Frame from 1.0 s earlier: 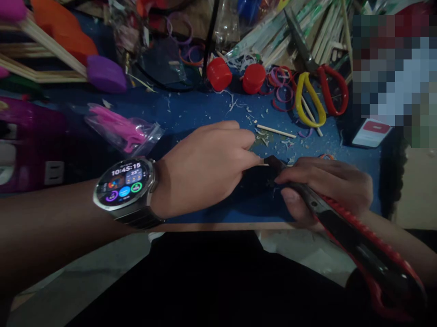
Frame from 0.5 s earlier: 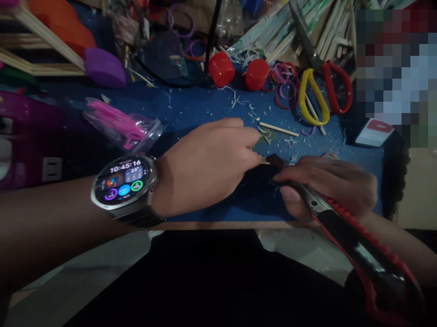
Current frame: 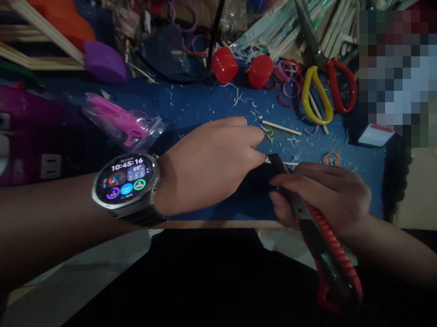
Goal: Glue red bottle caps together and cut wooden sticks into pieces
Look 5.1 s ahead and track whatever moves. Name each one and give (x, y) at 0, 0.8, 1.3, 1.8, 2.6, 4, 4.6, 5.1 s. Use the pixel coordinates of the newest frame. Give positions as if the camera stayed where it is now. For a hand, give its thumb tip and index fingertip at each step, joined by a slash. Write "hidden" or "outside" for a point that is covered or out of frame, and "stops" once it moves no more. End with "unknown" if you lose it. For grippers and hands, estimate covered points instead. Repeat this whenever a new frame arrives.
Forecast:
red and black utility knife: (317, 236) (298, 233) (308, 229) (299, 229) (287, 229) (291, 231) (280, 229) (279, 229)
right hand: (270, 190)/(272, 187) (258, 200)/(265, 193) (277, 197)/(276, 191) unknown

